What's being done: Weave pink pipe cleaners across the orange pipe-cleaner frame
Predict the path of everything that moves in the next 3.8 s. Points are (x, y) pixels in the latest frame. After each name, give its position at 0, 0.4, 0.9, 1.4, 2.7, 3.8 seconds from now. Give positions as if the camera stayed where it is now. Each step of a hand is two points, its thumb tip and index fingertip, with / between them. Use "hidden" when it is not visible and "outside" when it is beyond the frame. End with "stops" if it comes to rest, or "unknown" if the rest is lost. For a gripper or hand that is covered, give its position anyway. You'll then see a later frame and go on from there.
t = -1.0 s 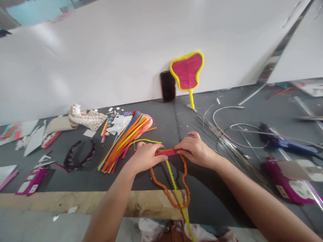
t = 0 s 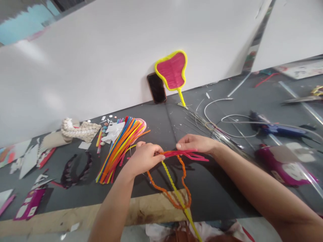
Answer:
left hand: (165, 156)/(163, 158) (166, 156)/(164, 158) (164, 153)/(164, 157) (164, 154)/(163, 158) (157, 152)/(155, 158) (150, 160)/(154, 157)
right hand: (175, 147)/(185, 155) (178, 147)/(177, 151) (180, 145)/(181, 148) (180, 144)/(172, 143) (173, 149)/(173, 155) (170, 156)/(166, 152)

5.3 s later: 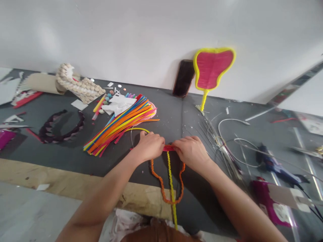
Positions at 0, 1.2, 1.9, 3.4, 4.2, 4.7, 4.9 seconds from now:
orange pipe-cleaner frame with yellow stem: (170, 175) (172, 179) (172, 179) (171, 178) (173, 180) (176, 180) (177, 181)
bunch of pink pipe cleaners: (168, 148) (170, 151) (170, 151) (170, 151) (175, 154) (178, 154) (178, 154)
left hand: (162, 142)/(162, 147) (165, 148)/(166, 153) (166, 148)/(164, 154) (169, 151)/(165, 154) (174, 152)/(170, 154) stops
right hand: (176, 146)/(176, 149) (177, 148)/(178, 152) (176, 147)/(178, 150) (175, 147)/(177, 151) (176, 151)/(180, 158) (182, 151)/(180, 155) (183, 151)/(185, 157)

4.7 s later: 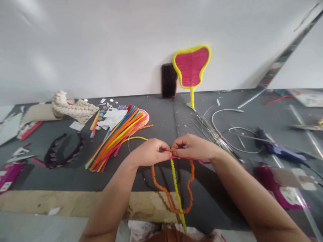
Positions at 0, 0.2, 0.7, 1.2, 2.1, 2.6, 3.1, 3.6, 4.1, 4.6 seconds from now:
orange pipe-cleaner frame with yellow stem: (175, 182) (175, 183) (175, 180) (163, 174) (164, 177) (165, 177) (167, 180) (175, 182) stops
bunch of pink pipe cleaners: (174, 157) (173, 156) (173, 154) (161, 146) (162, 149) (165, 150) (166, 151) (170, 156) stops
left hand: (171, 154)/(168, 156) (171, 155)/(166, 158) (169, 153)/(165, 156) (155, 148)/(152, 151) (157, 151)/(156, 153) (159, 150)/(157, 155) (162, 152)/(158, 158) (166, 148)/(161, 156) (163, 156)/(163, 158) (152, 160)/(151, 161)
right hand: (176, 153)/(176, 157) (177, 153)/(180, 158) (178, 145)/(174, 147) (179, 130)/(177, 131) (184, 141)/(185, 146) (177, 145)/(172, 143) (180, 137)/(173, 139) (176, 151)/(174, 156) (175, 152)/(175, 157) (176, 150)/(175, 154)

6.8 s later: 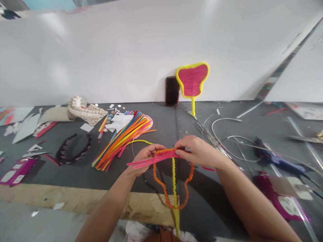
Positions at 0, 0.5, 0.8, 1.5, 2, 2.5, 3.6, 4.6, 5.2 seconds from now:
left hand: (164, 157)/(165, 149) (165, 156)/(162, 150) (163, 150)/(163, 152) (171, 167)/(170, 152) (173, 172)/(168, 152) (176, 171)/(170, 151) (177, 175)/(172, 150) (179, 175)/(174, 152) unknown
right hand: (177, 150)/(175, 154) (178, 147)/(175, 150) (176, 149)/(175, 151) (176, 159)/(167, 151) (174, 166)/(171, 153) (190, 148)/(186, 143) (189, 151)/(182, 150) (178, 147)/(178, 149) (193, 147)/(188, 149)

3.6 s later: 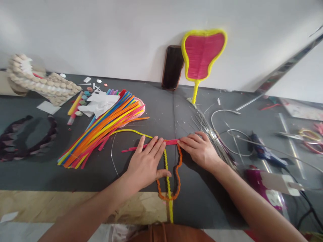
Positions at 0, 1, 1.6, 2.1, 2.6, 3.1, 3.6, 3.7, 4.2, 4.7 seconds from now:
right hand: (186, 146)/(177, 143) (175, 140)/(173, 142) (191, 140)/(184, 142) (169, 158)/(168, 142) (184, 155)/(185, 142) (217, 148)/(208, 135) (206, 151)/(196, 143) (205, 151)/(195, 144) (198, 150)/(194, 144) (215, 147)/(210, 142)

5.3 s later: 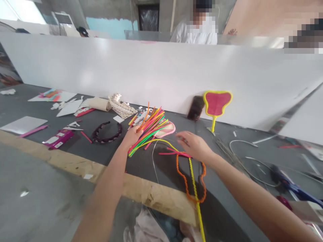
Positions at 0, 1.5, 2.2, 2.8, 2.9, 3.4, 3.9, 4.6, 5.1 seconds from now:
bundle of multicolored pipe cleaners: (147, 130) (155, 132) stops
single pink pipe cleaner: hidden (231, 161) (209, 163) (206, 161) (206, 162) (201, 162) (183, 154) (184, 156) (190, 157)
left hand: (144, 130)/(143, 128) (177, 143)/(179, 136) (187, 156)/(185, 157) (183, 154)/(184, 156) (184, 154)/(185, 156) (178, 155)/(181, 156) (161, 140)/(163, 141) (194, 182)/(190, 168) (195, 177)/(191, 168)
right hand: (179, 141)/(176, 138) (213, 154)/(208, 156) (198, 158)/(196, 160) (192, 157)/(191, 154) (191, 158)/(191, 157) (188, 164)/(189, 167) (187, 164)/(188, 165) (194, 159)/(196, 164) (199, 157)/(201, 163)

